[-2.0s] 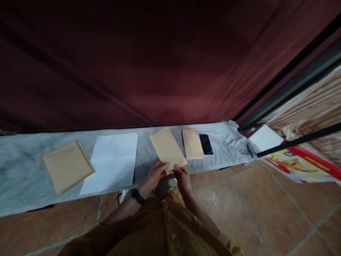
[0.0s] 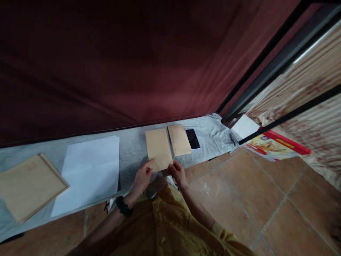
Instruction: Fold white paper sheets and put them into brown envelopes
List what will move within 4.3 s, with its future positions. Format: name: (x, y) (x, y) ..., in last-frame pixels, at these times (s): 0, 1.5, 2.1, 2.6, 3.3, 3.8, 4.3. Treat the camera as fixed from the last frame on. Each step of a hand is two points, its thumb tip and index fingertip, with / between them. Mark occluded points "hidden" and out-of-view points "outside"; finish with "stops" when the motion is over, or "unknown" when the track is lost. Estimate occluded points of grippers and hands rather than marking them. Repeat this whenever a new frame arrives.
brown envelope: (159, 149) (178, 140) (172, 136) (158, 137) (151, 146) stops
left hand: (153, 171)/(155, 162) (178, 152)/(174, 144) (169, 151)/(167, 145) (155, 152)/(151, 147) (179, 155)/(179, 150) (181, 158)/(178, 147) (179, 159)/(177, 150)
right hand: (169, 165)/(169, 166) (194, 152)/(191, 150) (192, 153)/(190, 150) stops

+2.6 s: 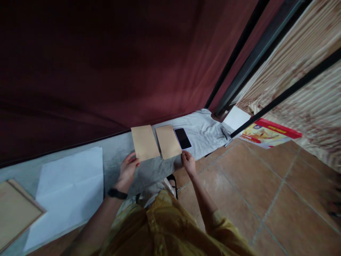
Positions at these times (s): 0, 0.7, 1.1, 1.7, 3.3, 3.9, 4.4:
brown envelope: (145, 142) (138, 152) (138, 152) (138, 152) (146, 139) (167, 142) (167, 141)
left hand: (141, 159)/(137, 154) (169, 158)/(168, 153) (171, 161)/(166, 150) (169, 162)/(166, 152) (145, 161)/(141, 159) (165, 155)/(162, 153) (166, 155)/(161, 150)
right hand: (183, 154)/(181, 152) (182, 153)/(181, 152) (181, 153)/(181, 152) (181, 154)/(181, 152) (164, 153)/(167, 154) (180, 151)/(181, 151) unknown

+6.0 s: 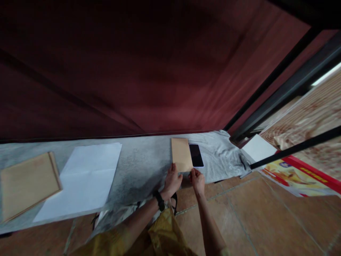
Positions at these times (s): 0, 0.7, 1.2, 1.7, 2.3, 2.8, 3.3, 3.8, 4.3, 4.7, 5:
white paper sheet: (85, 178) (85, 178) (85, 178) (89, 181) (135, 177) (144, 172) stops
right hand: (193, 168)/(189, 175) (193, 179)/(193, 176) (130, 187)/(129, 185) (116, 184)/(116, 183) (155, 184)/(157, 186) (163, 181)/(163, 180) (145, 184)/(147, 172) (145, 175)/(147, 166) (148, 171)/(152, 161) (154, 192)/(156, 178) (161, 200)/(155, 188)

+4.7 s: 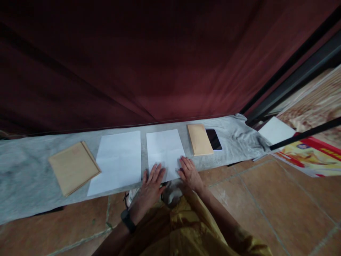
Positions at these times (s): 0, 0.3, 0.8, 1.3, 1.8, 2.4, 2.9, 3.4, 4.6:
white paper sheet: (165, 153) (166, 153) (168, 163) (169, 164) (168, 155) (168, 151) (171, 163) (166, 156) (166, 148)
left hand: (163, 183)/(166, 169) (154, 181)/(164, 171) (152, 191)/(160, 178) (154, 177)/(158, 172) (153, 163)/(153, 165) (153, 162)/(151, 166) (153, 178)/(161, 171) (148, 176)/(158, 165) (152, 151)/(150, 154)
right hand: (179, 171)/(179, 159) (186, 178)/(180, 168) (191, 175)/(183, 171) (189, 173)/(185, 168) (189, 160)/(186, 156) (187, 158)/(186, 156) (190, 167)/(186, 166) (181, 179)/(177, 168) (183, 150)/(184, 151)

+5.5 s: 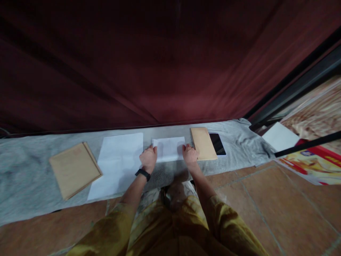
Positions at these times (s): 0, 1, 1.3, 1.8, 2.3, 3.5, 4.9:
left hand: (155, 148)/(152, 150) (156, 146)/(152, 150) (156, 146)/(152, 149) (154, 148)/(150, 147) (174, 160)/(173, 151) (171, 162)/(172, 152) unknown
right hand: (185, 147)/(187, 148) (184, 146)/(187, 148) (184, 146)/(187, 148) (184, 146)/(187, 148) (184, 146)/(187, 147) (171, 152)/(172, 145) (177, 153)/(180, 145)

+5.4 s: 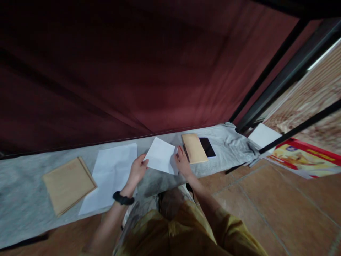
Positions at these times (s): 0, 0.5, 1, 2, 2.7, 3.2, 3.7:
white paper sheet: (162, 156) (165, 162) (165, 164) (165, 161) stops
left hand: (150, 161)/(150, 159) (148, 159)/(146, 154) (158, 184)/(167, 175) (155, 168)/(155, 171) (154, 163)/(154, 167) (153, 161)/(153, 164) (153, 159)/(152, 162)
right hand: (176, 156)/(176, 147) (177, 164)/(175, 168) (179, 170)/(176, 167) (178, 166)/(177, 167) (176, 161)/(177, 162) (176, 157)/(178, 158) (176, 155)/(178, 156)

